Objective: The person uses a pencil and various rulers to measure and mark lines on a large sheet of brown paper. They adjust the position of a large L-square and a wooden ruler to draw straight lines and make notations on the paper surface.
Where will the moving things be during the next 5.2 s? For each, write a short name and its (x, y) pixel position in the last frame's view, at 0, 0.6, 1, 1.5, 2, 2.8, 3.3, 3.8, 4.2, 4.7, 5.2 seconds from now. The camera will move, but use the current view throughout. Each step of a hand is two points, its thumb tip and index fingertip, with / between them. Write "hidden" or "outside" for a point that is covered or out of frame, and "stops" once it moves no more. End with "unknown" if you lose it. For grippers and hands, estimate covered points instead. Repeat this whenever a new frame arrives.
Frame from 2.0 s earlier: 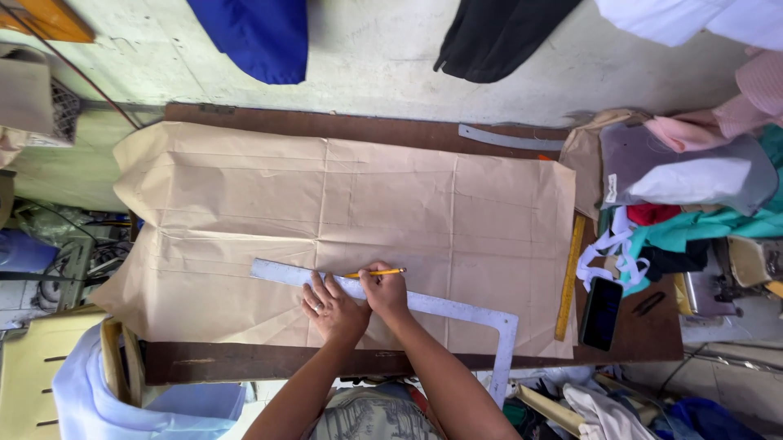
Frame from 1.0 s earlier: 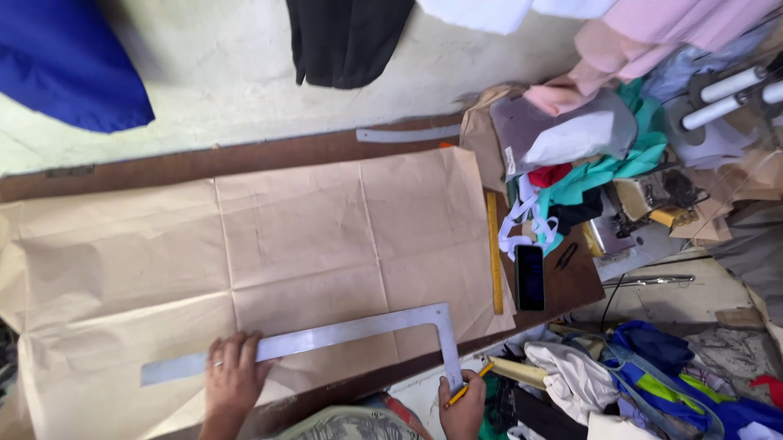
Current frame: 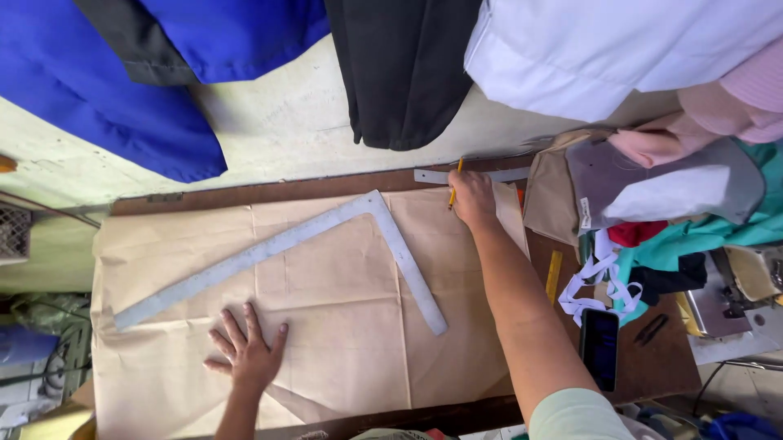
metal L-square ruler: (294, 235) (296, 249) (257, 245) stops
curved metal ruler: (495, 176) (446, 187) (654, 297) (367, 398) (380, 375) (407, 372) (399, 374) stops
yellow pencil: (455, 185) (468, 182) outside (550, 384) (510, 367) (529, 365) stops
left hand: (285, 324)/(245, 304) (427, 356)/(437, 325) (387, 308)/(384, 285) (332, 383)/(267, 383) (383, 381)/(319, 369) (413, 371)/(350, 368) stops
right hand: (460, 194)/(453, 186) (462, 196)/(455, 178) outside (518, 375)/(538, 360) (489, 376)/(491, 355) (514, 369)/(510, 355) (508, 373)/(505, 358) stops

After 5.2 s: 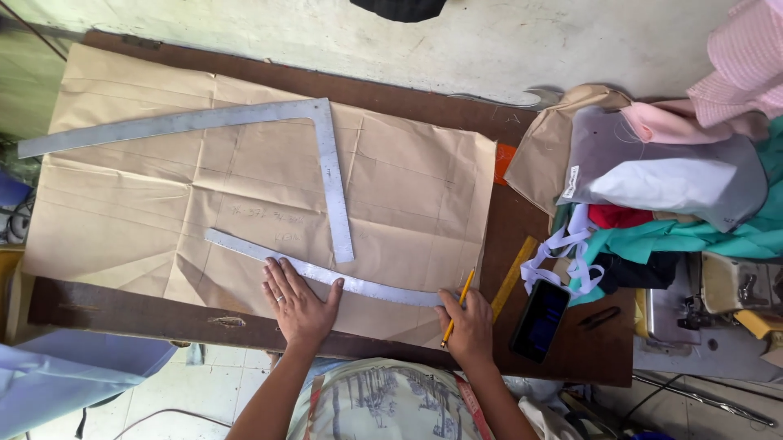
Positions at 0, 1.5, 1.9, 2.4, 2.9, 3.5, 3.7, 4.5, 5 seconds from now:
curved metal ruler: (328, 277) (328, 277) (333, 279) (332, 277) (335, 277) (334, 298) (345, 301) (294, 200) (294, 200)
yellow wooden ruler: (507, 287) (507, 287) (507, 287) (507, 287) (507, 287) (507, 287) (507, 287) (484, 290) (359, 270)
yellow pencil: (458, 308) (455, 305) (424, 314) (358, 269) (469, 298) (442, 323) (440, 317) (487, 364) (456, 356)
left hand: (340, 279)/(279, 260) (370, 288)/(284, 260) (369, 287)/(284, 260) (357, 290)/(286, 258) (371, 285)/(283, 256) (355, 300)/(288, 281) (344, 315)/(339, 282) (348, 236)/(349, 219) (379, 269)/(375, 265)
right hand: (439, 309)/(441, 293) (436, 308)/(437, 292) (409, 298)/(401, 276) (344, 266)/(342, 264) (458, 294)/(453, 293) (425, 329)/(431, 310) (426, 324)/(429, 307) (479, 360)/(481, 341) (451, 346)/(458, 324)

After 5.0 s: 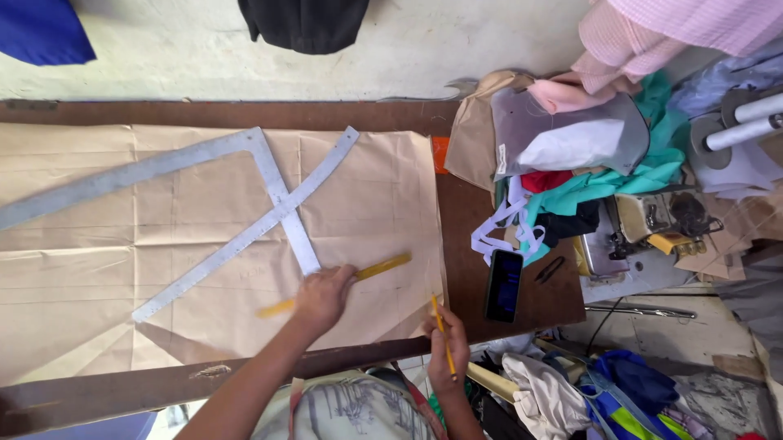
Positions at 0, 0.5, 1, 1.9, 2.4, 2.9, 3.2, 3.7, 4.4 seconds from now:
yellow wooden ruler: (336, 284) (329, 288) (330, 287) (332, 287) (335, 291) (376, 287) (387, 272) (396, 257) (390, 230)
yellow pencil: (444, 337) (424, 328) (428, 324) (415, 326) (467, 302) (440, 307) (437, 307) (428, 300) (441, 309)
left hand: (355, 278)/(350, 275) (358, 284)/(358, 282) (359, 285)/(359, 282) (361, 285)/(358, 284) (362, 296)/(362, 292) (389, 319)/(377, 258) (403, 306)/(385, 243) (413, 287)/(394, 227) (408, 288)/(393, 226)
right hand: (438, 330)/(439, 309) (414, 313)/(419, 299) (416, 307)/(416, 303) (408, 309)/(407, 305) (449, 280)/(448, 274) (423, 296)/(419, 292) (421, 296)/(419, 291) (416, 297)/(414, 293) (425, 298)/(423, 294)

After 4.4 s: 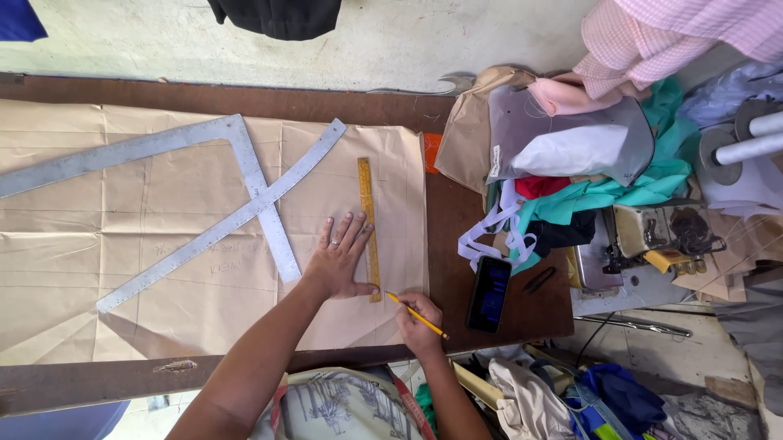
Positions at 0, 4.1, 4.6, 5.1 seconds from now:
yellow wooden ruler: (369, 230) hidden (334, 205) (334, 205)
yellow pencil: (417, 315) hidden (289, 378) (364, 360)
left hand: (382, 293)/(371, 227) outside unknown

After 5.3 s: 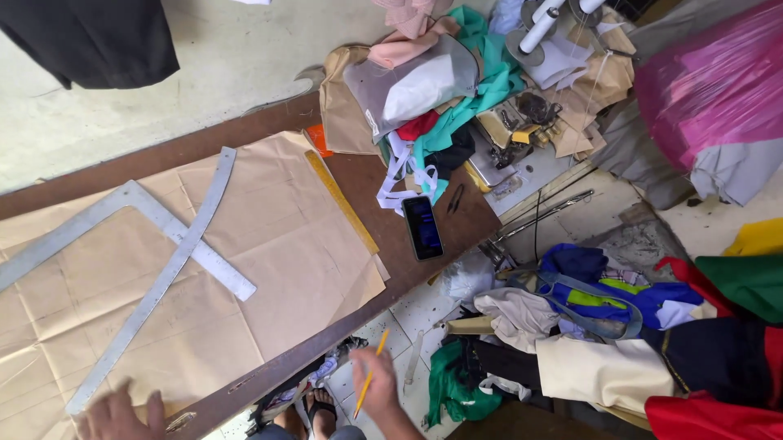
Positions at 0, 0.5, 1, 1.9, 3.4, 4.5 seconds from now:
metal L-square ruler: (61, 236) (61, 236) (61, 236) outside hidden outside
curved metal ruler: (166, 276) (144, 285) (76, 293) (35, 416) hidden (63, 414)
yellow pencil: (371, 373) (355, 336) (369, 257) (391, 237) (355, 142) (342, 132)
large sheet of brown paper: (135, 303) (135, 303) (135, 303) (135, 303) (187, 331) (188, 320)
left hand: (156, 390)/(141, 390) (100, 359)/(86, 347) (224, 316)/(216, 294) outside unknown
right hand: (358, 358)/(353, 351) (338, 330)/(338, 316) (349, 262)/(351, 239) (372, 246)/(378, 221) (337, 138)/(350, 142) (325, 133)/(331, 125)

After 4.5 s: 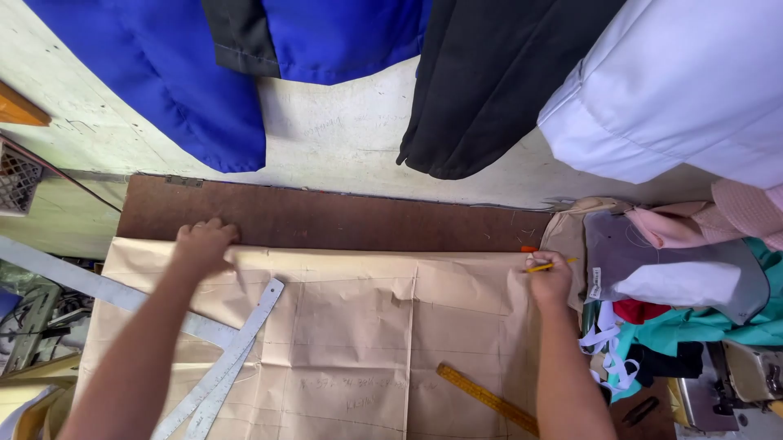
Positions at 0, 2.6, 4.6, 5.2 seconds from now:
yellow pencil: (544, 266) outside outside outside
large sheet of brown paper: (324, 361) (297, 352) stops
pink measuring tape: hidden outside outside (357, 400)
left hand: (241, 269)/(238, 241) outside outside (344, 334)/(349, 339)
right hand: (527, 257)/(538, 253) outside outside outside

